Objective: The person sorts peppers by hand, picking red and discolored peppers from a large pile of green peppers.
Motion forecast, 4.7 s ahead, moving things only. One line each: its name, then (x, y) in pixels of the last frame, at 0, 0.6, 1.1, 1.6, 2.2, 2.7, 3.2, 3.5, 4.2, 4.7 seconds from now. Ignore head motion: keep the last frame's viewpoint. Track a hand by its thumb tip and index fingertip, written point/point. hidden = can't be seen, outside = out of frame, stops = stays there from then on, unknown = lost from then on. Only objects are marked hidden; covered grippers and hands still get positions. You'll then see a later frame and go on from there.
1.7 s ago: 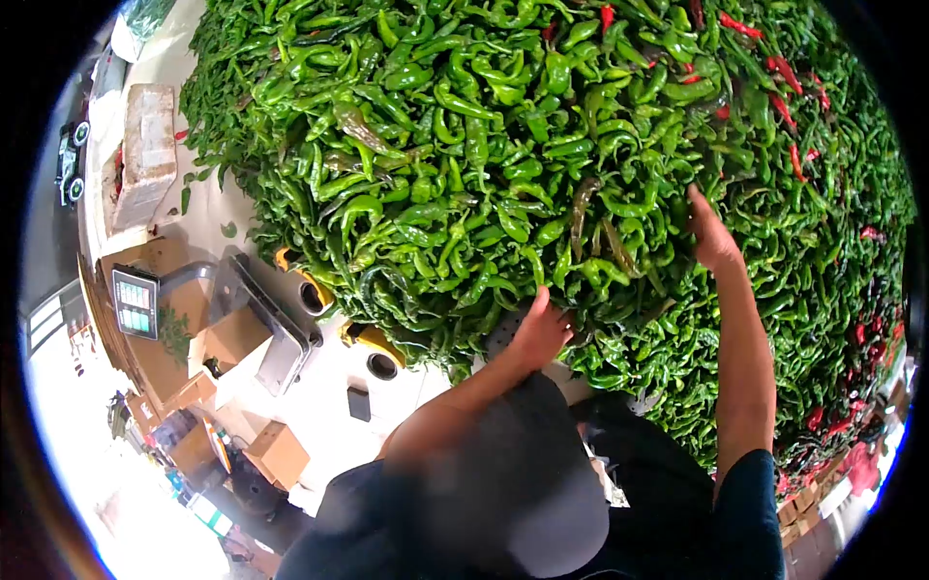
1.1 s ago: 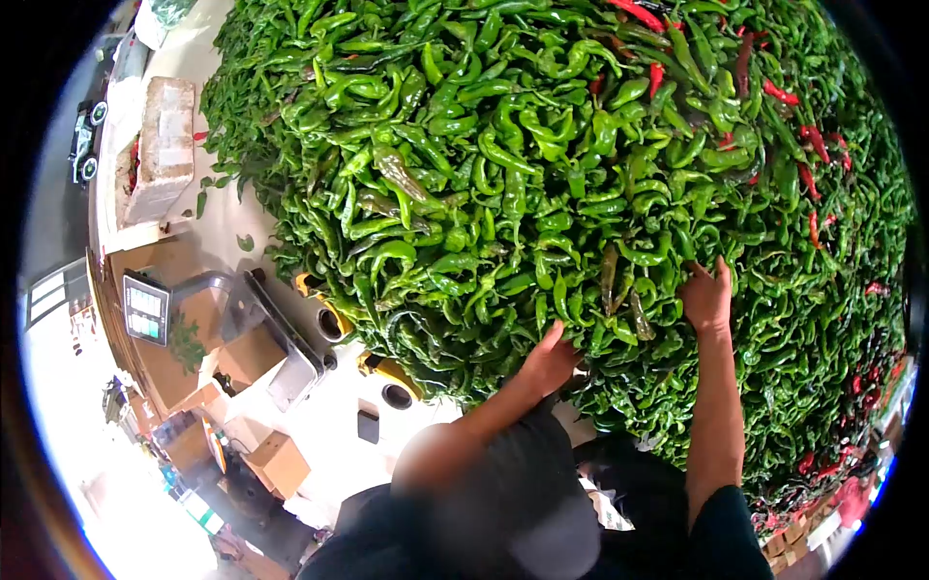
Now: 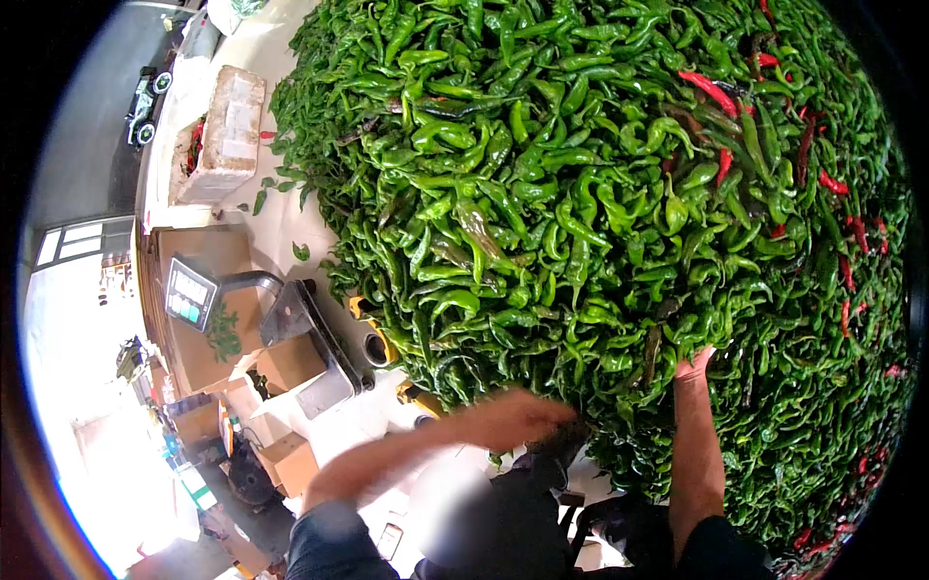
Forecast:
yellow-brown discolored pepper: (357, 132) (367, 123) (518, 317) (621, 369) (585, 380) (592, 513) (610, 445) (593, 426) (601, 424) (605, 430)
bunch of green peppers: (639, 261) (639, 237) (625, 226) (592, 189) (497, 178) (449, 170) (469, 222) stops
left hand: (555, 414)/(569, 391) (356, 131)/(362, 111) (532, 331)/(514, 301) (598, 394)/(603, 379) (587, 412)/(598, 374) (565, 516)/(600, 491) (597, 467)/(605, 458) (595, 468)/(594, 456) (612, 438)/(605, 447) (615, 447)/(597, 451)
right hand: (710, 319)/(692, 306) (696, 298)/(677, 283) (699, 262)/(680, 247) (675, 208)/(658, 192) (544, 101)/(571, 77) (470, 319)/(469, 248) (698, 380)/(712, 356) (688, 361)/(710, 339) (563, 249)/(574, 232) (563, 261)/(574, 260)

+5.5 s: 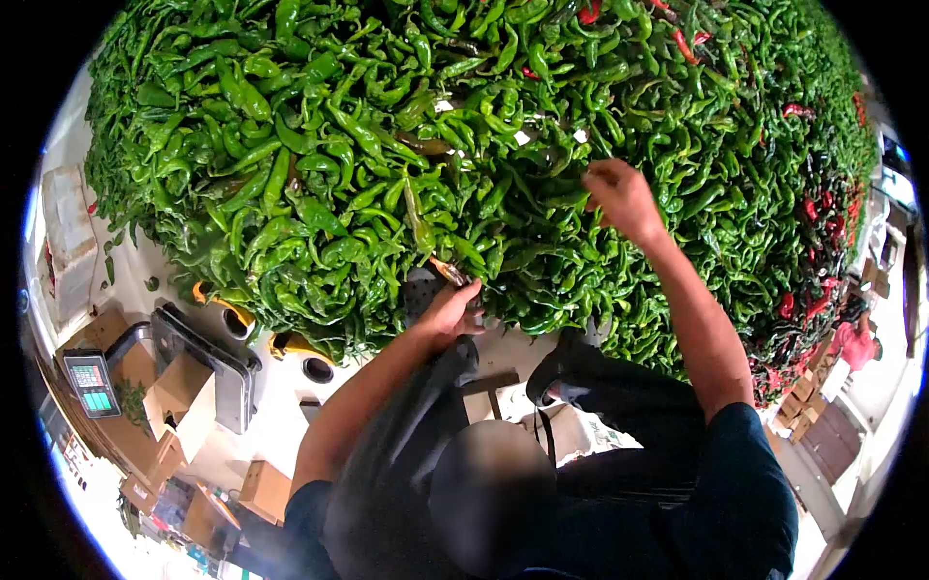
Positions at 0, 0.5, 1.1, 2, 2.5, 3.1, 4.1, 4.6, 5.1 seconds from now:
yellow-brown discolored pepper: (450, 273) (448, 272) (444, 271) (432, 271) (430, 272) (423, 269) (390, 268) (367, 268) (419, 259)
small dark red pepper: hidden hidden hidden hidden hidden hidden (445, 168) (443, 197) (463, 272)
long green pepper: hidden hidden (464, 197) (449, 227) (449, 227) (449, 227) hidden hidden hidden
left hand: (479, 281)/(481, 286) (475, 277)/(475, 278) (474, 273)/(481, 272) (459, 257)/(474, 262) (464, 251)/(482, 255) (451, 248)/(476, 241) (114, 223)/(127, 197) (409, 257)/(416, 258) (455, 256)/(464, 255)
right hand: (588, 179)/(593, 170) (449, 177)/(433, 129) (503, 183)/(486, 168) (581, 159)/(599, 128) (551, 165)/(577, 138) (492, 155)/(502, 144) (345, 191)/(345, 177) (441, 213)/(451, 191) (469, 288)/(468, 256)

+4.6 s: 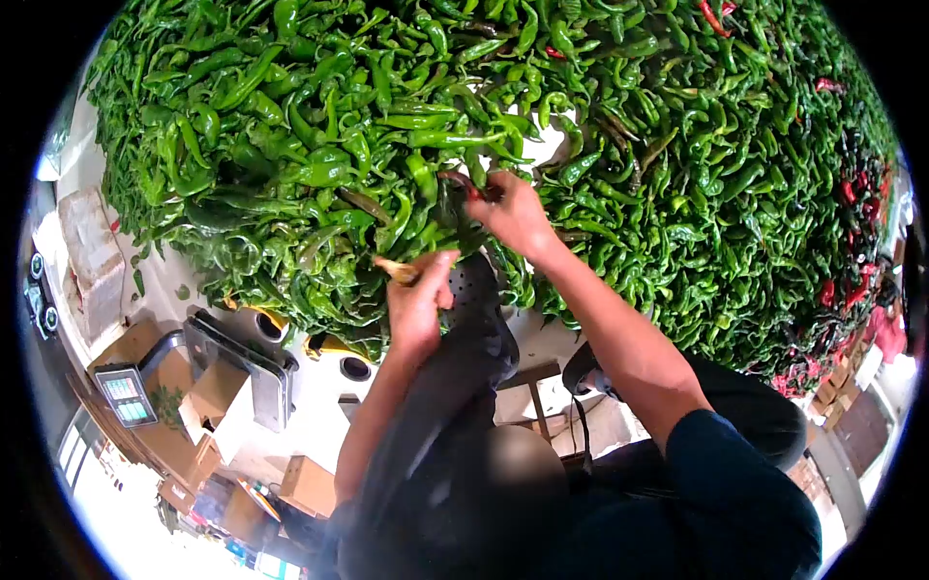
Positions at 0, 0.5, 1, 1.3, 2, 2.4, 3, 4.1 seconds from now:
yellow-brown discolored pepper: (398, 270) (452, 257) (560, 343) (561, 296) (488, 279) (462, 258) (97, 269) (439, 244)
small dark red pepper: (473, 190) (499, 271) hidden hidden hidden hidden (107, 250) (494, 280)
handful of green peppers: hidden hidden hidden (551, 204) (551, 204) (532, 216) (193, 125) hidden
left hand: (441, 256)/(449, 256) (490, 253)/(499, 250) (562, 360)/(551, 352) (568, 313)/(564, 309) (519, 280)/(513, 297) (492, 244)/(497, 242) (106, 224)/(115, 183) (486, 250)/(505, 243)
right hand: (472, 207)/(482, 182) (507, 286)/(504, 252) (641, 161)/(670, 128) (608, 158)/(631, 113) (573, 185)/(581, 150) (542, 179)/(539, 182) (116, 76)/(130, 118) (524, 53)/(534, 32)

